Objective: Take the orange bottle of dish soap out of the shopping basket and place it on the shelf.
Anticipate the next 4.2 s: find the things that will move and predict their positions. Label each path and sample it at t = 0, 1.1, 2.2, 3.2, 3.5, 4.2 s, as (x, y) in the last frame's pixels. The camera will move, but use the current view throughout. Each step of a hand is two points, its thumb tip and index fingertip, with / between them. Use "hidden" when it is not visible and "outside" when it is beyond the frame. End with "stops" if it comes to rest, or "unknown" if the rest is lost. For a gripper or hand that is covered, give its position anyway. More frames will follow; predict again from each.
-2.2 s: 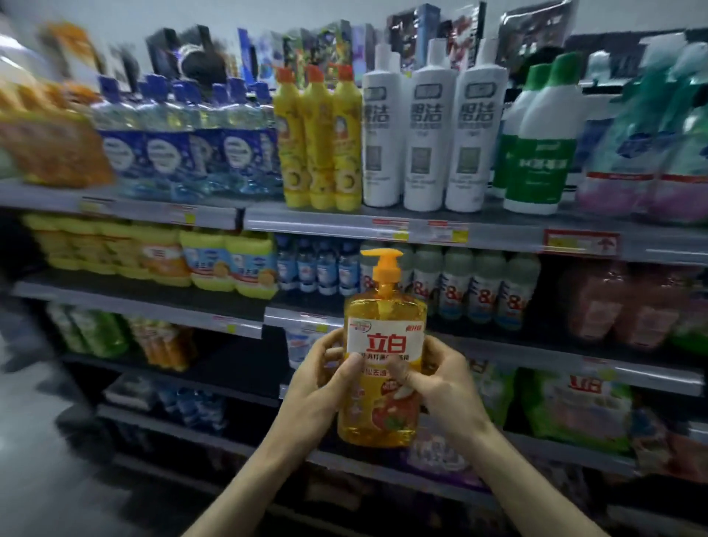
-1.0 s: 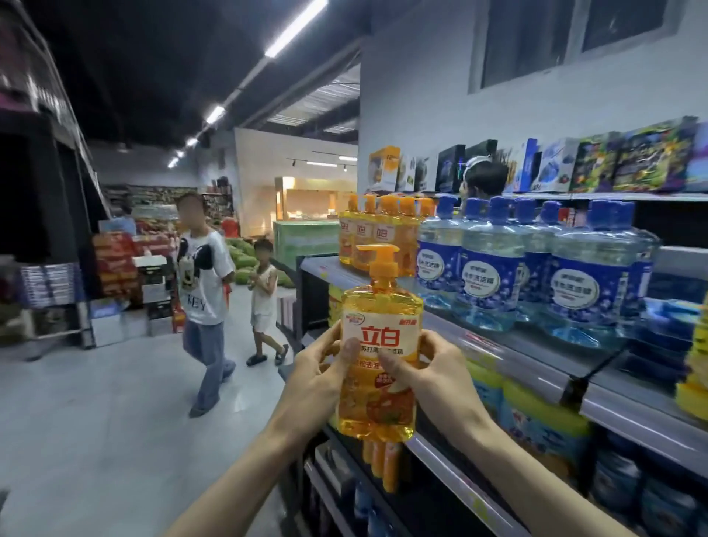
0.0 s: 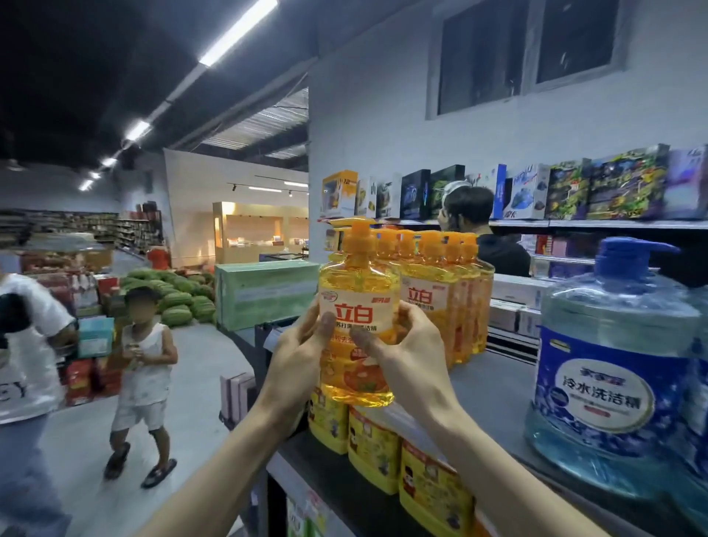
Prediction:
orange dish soap pump bottle: (358, 324) (325, 296) stops
left hand: (331, 312)/(341, 294) (304, 277)/(318, 270) (307, 310)/(318, 294) (296, 323)/(306, 305) (350, 334)/(353, 317) (366, 326)/(362, 324)
right hand: (351, 328)/(377, 302) (304, 290)/(334, 281) (309, 324)/(335, 314) (339, 340)/(366, 325) (395, 343)/(416, 348) (410, 337)/(424, 342)

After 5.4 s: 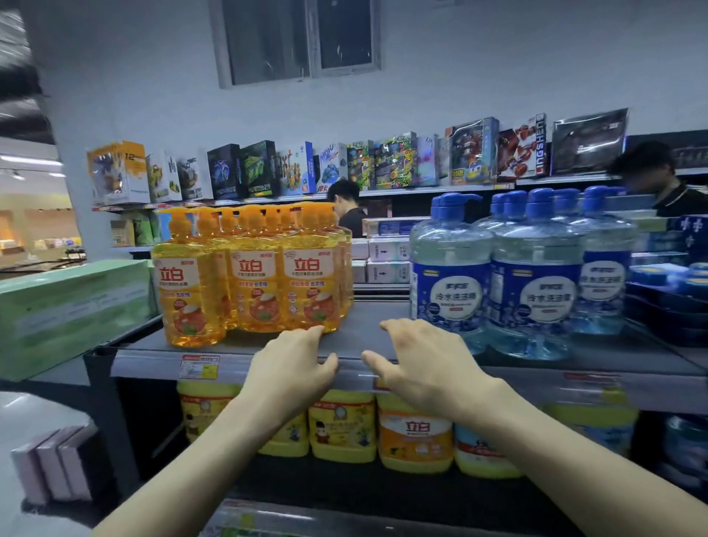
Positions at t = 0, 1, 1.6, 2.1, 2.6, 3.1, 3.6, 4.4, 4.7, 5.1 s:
left hand: (340, 346)/(324, 316) (490, 328)/(444, 316) (478, 334)/(422, 317) (477, 333)/(419, 323) (479, 333)/(419, 329) (475, 332)/(425, 333) (437, 398)/(410, 355) (213, 485)/(208, 485) (210, 449)/(201, 448) (218, 431)/(198, 432)
right hand: (364, 348)/(384, 330) (534, 328)/(563, 306) (530, 328)/(572, 308) (576, 294)/(609, 300) (570, 297)/(601, 308) (587, 326)/(609, 321) (487, 404)/(491, 366) (271, 481)/(294, 473) (259, 456)/(275, 449) (253, 438)/(287, 429)

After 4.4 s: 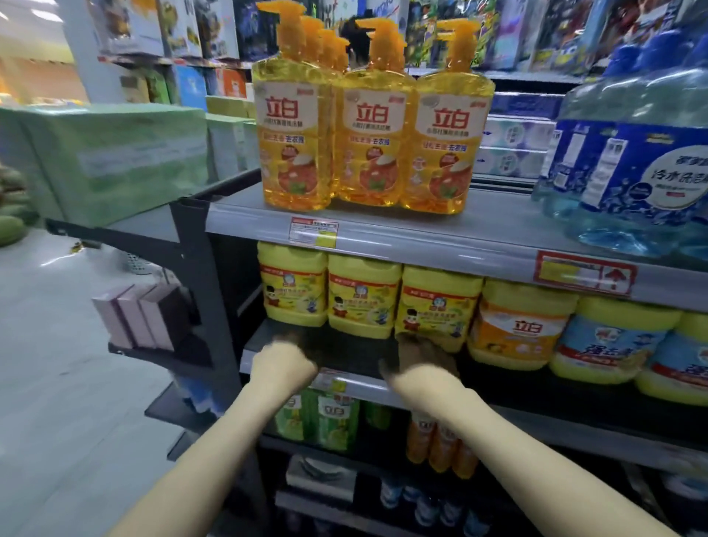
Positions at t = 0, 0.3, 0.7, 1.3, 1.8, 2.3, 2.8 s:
left hand: (315, 353)/(306, 352) (299, 321)/(287, 319) (303, 305)/(279, 304) (305, 332)/(294, 320) (346, 352)/(343, 346) (354, 332)/(344, 336) (370, 347)/(366, 341)
right hand: (381, 357)/(395, 353) (356, 333)/(370, 329) (345, 316)/(374, 312) (355, 327)/(379, 316) (428, 349)/(441, 355) (433, 338)/(444, 352) (437, 350)/(446, 356)

